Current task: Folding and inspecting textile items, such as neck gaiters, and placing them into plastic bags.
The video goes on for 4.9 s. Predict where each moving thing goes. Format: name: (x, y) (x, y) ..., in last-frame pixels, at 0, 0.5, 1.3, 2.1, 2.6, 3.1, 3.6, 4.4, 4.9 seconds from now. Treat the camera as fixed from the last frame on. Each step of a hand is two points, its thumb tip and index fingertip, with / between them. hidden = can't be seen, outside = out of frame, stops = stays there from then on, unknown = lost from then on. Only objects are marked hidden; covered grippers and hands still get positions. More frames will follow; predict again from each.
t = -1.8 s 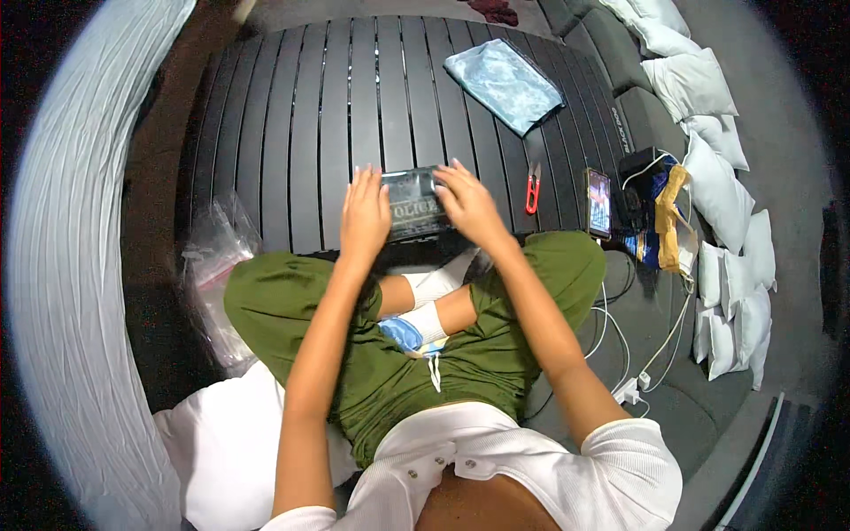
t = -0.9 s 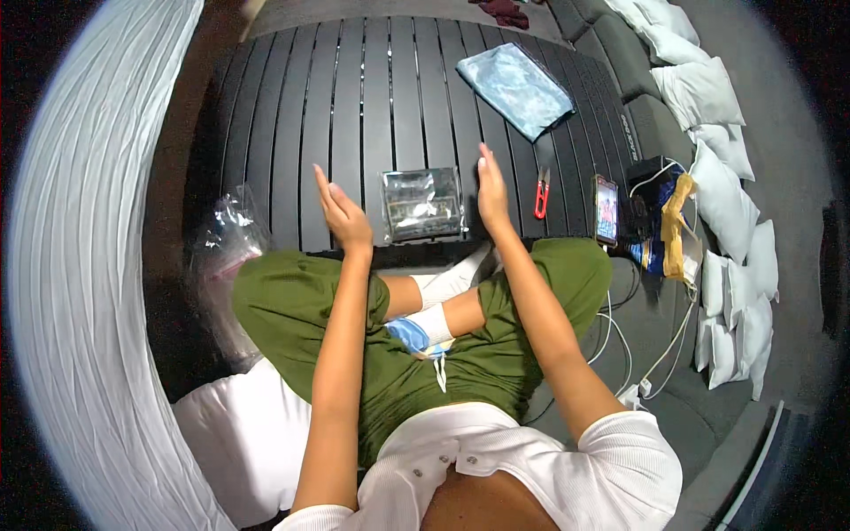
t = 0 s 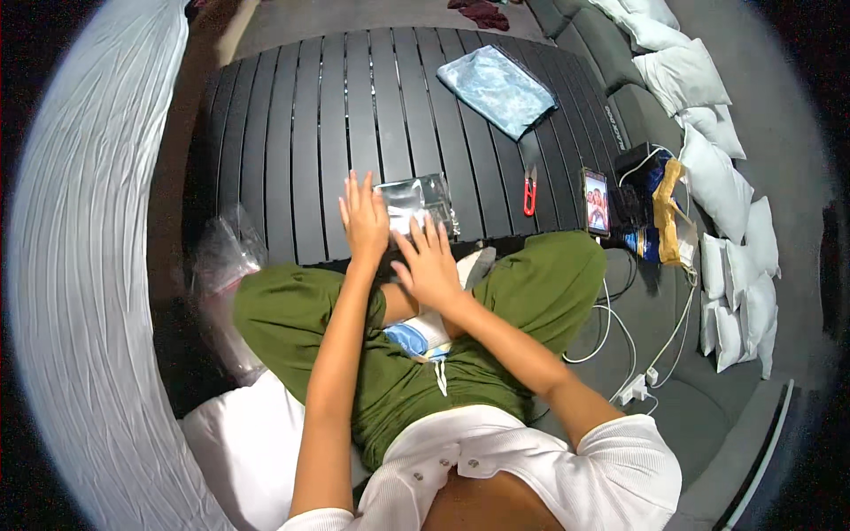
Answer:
dark folded gaiter in clear plastic bag: (417, 206) (404, 173) (345, 27) hidden hidden hidden hidden hidden hidden
light blue neck gaiter with pink logo: (497, 90) (497, 90) (497, 90) (479, 100) (489, 89) (500, 74) (576, 59) (623, 105) (493, 281)
left hand: (377, 193)/(369, 173) (352, 177)/(339, 164) (357, 108)/(339, 94) (322, 186)/(314, 164) (346, 270)/(349, 250) (352, 274)/(359, 256) (364, 277)/(373, 260) (408, 231)/(375, 166) (376, 302)/(409, 277)
right hand: (400, 262)/(402, 228) (391, 231)/(395, 199) (338, 53)/(340, 31) (537, 101)/(538, 112) (546, 72)/(548, 78) (548, 33)/(556, 34) outside unknown

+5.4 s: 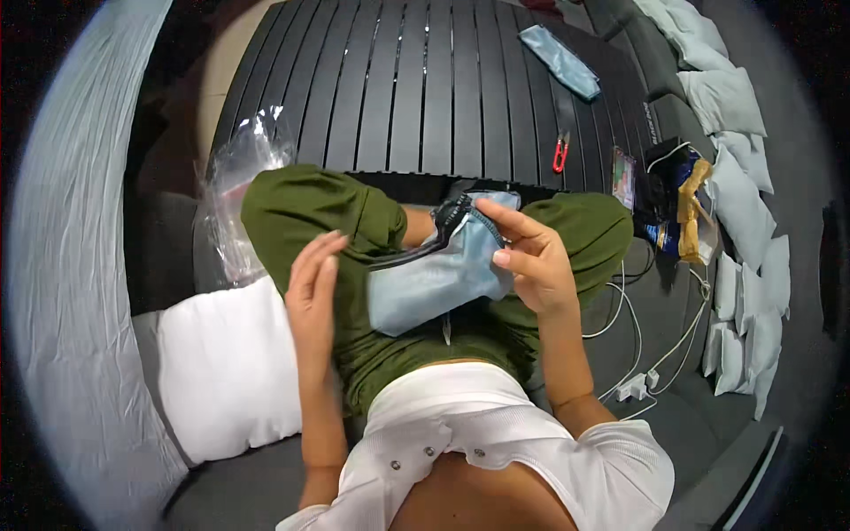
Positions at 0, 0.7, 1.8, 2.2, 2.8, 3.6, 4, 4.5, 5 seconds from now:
light blue neck gaiter with pink logo: (441, 268) (459, 259) (465, 121) (446, 126) (445, 129) (458, 122) (465, 114) (479, 116) (473, 113)
red thread snips: (560, 153) (560, 153) (560, 153) (560, 153) (560, 153) (576, 145) (584, 141) (482, 145) (465, 135)
left hand: (329, 259)/(337, 238) (414, 241)/(409, 247) (341, 83)/(345, 91) (327, 85)/(335, 88) (328, 89)/(333, 90) (357, 92)/(355, 80) (378, 110)/(374, 85) (397, 135)/(397, 121) (390, 119)/(396, 122)
right hand: (496, 256)/(484, 201) (457, 270)/(441, 237) (583, 86)/(587, 74) (557, 149)/(577, 141) (557, 158)/(580, 142) (573, 146)/(584, 152) (597, 121)/(592, 122) (470, 158)/(478, 151) (458, 146)/(462, 143)

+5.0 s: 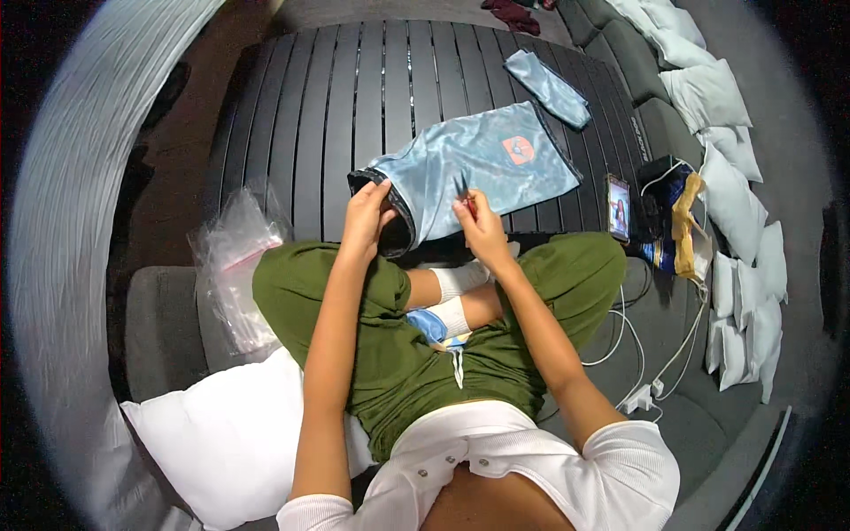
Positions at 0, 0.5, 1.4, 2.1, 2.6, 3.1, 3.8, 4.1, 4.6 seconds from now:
red thread snips: (466, 196) (424, 206) (420, 194) (424, 196) (424, 194) (426, 196) hidden hidden hidden
left hand: (387, 181)/(393, 182) (395, 193)/(395, 182) (406, 195)/(404, 176) (408, 195)/(406, 171) (411, 197)/(408, 170) (401, 197)/(395, 172) (408, 192)/(388, 163) stops
right hand: (459, 203)/(462, 197) (414, 214)/(430, 212) (412, 204)/(431, 210) (414, 202)/(432, 209) (416, 199)/(432, 207) (418, 205)/(434, 206) (623, 166)/(607, 188) (627, 174)/(608, 188) (570, 147)/(567, 169)

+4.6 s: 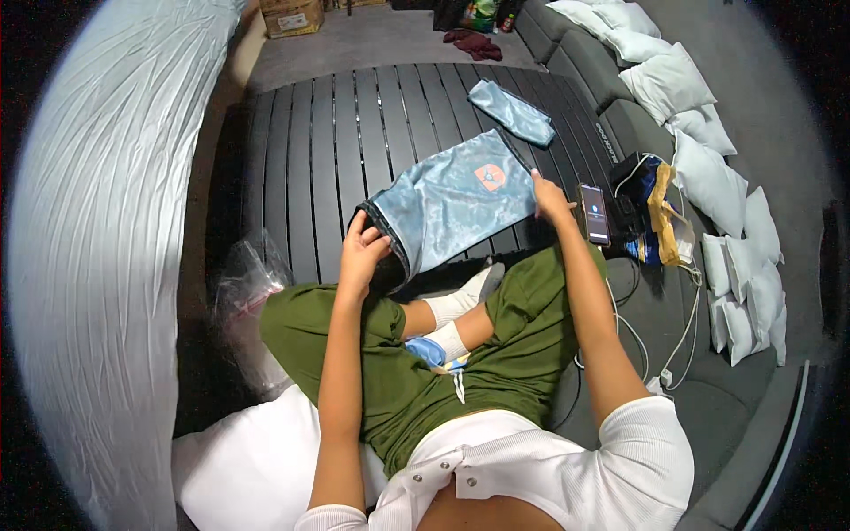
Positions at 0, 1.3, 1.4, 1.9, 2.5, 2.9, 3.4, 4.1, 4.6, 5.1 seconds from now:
left hand: (392, 236)/(370, 206) (394, 238)/(369, 207) (388, 241)/(362, 211) (398, 243)/(379, 209) (381, 242)/(372, 222) (371, 247)/(362, 240) (364, 236)/(357, 251) (370, 242)/(362, 247) (378, 241)/(372, 245) (382, 240)/(376, 245)
right hand: (541, 167)/(542, 187) (582, 174)/(580, 192) (561, 166)/(562, 184) (537, 160)/(539, 174) (603, 233)/(619, 238) (593, 235)/(606, 243) (597, 236)/(604, 248) (598, 239)/(603, 247) (602, 240)/(610, 244) (607, 241)/(611, 242)

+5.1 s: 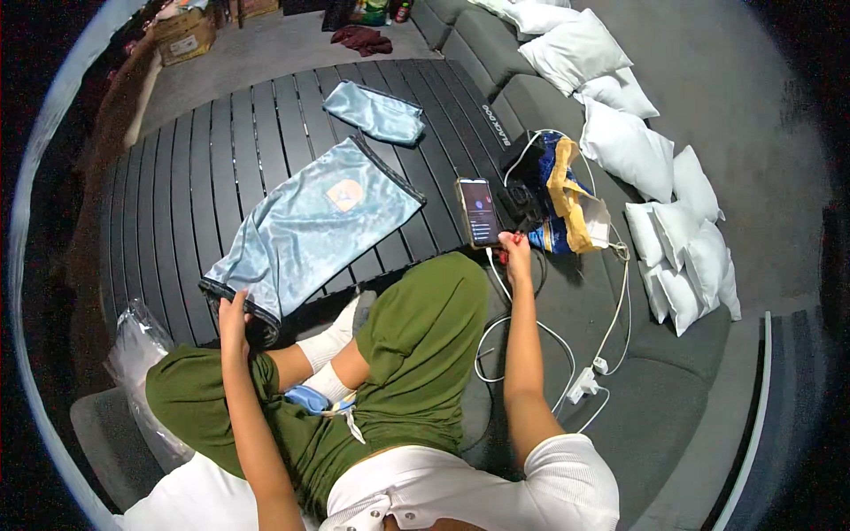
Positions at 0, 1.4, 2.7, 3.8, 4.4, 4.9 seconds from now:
light blue neck gaiter with pink logo: (316, 228) (314, 227) (285, 236) (277, 239) (290, 233) (304, 233)
red thread snips: (514, 239) (495, 189) (261, 295) stops
left hand: (243, 289)/(242, 292) (245, 291)/(237, 293) (230, 294)/(231, 278) (243, 297)/(239, 275) (233, 295)/(236, 284) (236, 293)/(236, 287)
right hand: (501, 235)/(507, 235) (499, 197)/(498, 190) (255, 304)/(263, 291) (255, 300)/(267, 293) (256, 306)/(266, 298) (254, 308)/(266, 299)

